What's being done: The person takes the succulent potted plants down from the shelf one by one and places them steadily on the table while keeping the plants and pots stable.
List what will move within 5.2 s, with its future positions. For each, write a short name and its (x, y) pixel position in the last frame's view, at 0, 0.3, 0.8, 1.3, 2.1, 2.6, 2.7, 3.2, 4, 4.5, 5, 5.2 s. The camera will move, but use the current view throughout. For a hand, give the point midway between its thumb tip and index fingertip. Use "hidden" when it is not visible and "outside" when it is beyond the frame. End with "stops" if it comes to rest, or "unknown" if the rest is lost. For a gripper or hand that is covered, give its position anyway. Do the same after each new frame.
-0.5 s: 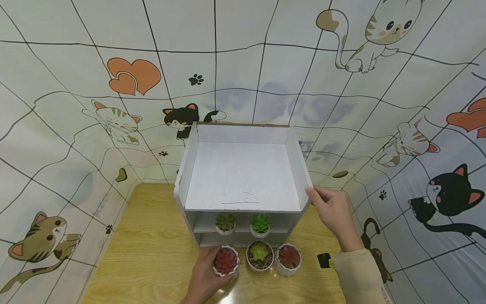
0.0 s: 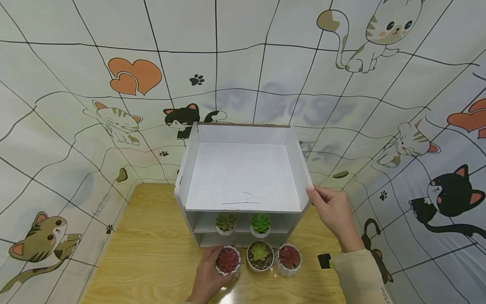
left hand: (233, 261) (234, 261) (234, 262) (235, 261) (236, 258) (236, 257) (236, 256) (236, 257) (227, 249) (224, 240) (223, 234) (223, 232)

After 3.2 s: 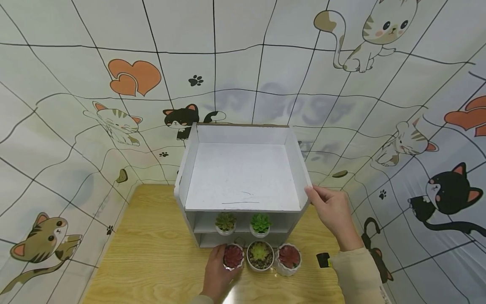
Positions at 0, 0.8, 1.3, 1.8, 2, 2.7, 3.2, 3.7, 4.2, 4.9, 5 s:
left hand: (236, 257) (227, 249) (224, 240) (223, 233) (223, 231) (227, 226) (228, 225) (228, 225) (228, 226) (225, 230) (225, 231)

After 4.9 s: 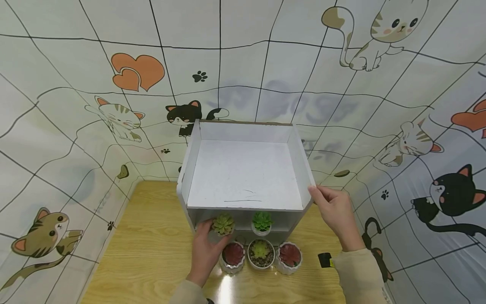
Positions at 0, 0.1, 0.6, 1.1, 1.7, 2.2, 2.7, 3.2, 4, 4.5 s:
yellow-green succulent in small white pot: (222, 226) (222, 227) (217, 230) (212, 235) (210, 238) (208, 240) (206, 243) (204, 246) (202, 250) (204, 253)
left hand: (227, 228) (226, 229) (222, 233) (218, 237) (216, 240) (214, 242) (211, 245) (210, 248) (207, 252) (207, 254)

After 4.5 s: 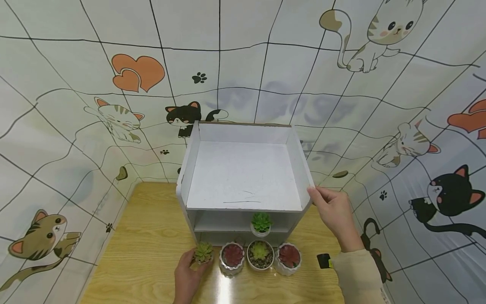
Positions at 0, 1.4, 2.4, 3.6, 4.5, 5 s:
left hand: (207, 256) (209, 260) (209, 259) (198, 247) (189, 204) (187, 184)

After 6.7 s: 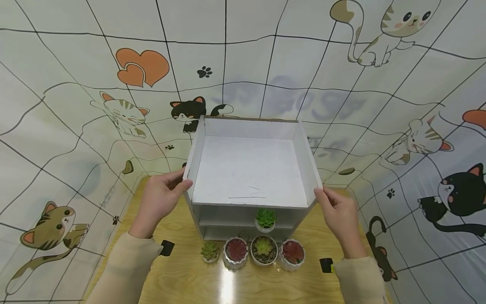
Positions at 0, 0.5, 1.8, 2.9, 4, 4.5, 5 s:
right hand: (320, 188) (320, 191) (313, 206) (308, 219) (294, 227) (284, 227) (276, 224)

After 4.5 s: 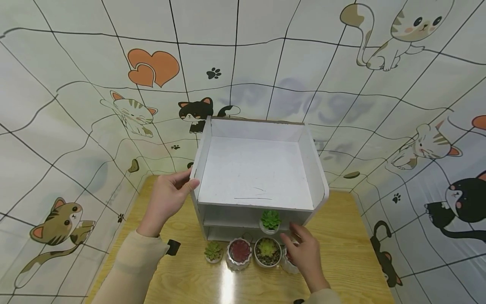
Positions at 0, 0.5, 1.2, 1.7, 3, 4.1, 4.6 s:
bright green succulent in white pot: (270, 221) (270, 221) (271, 221) (270, 221) (271, 221) (279, 228) (286, 233)
right hand: (289, 229) (281, 226) (276, 223) (275, 222) (274, 222) (281, 229) (287, 234)

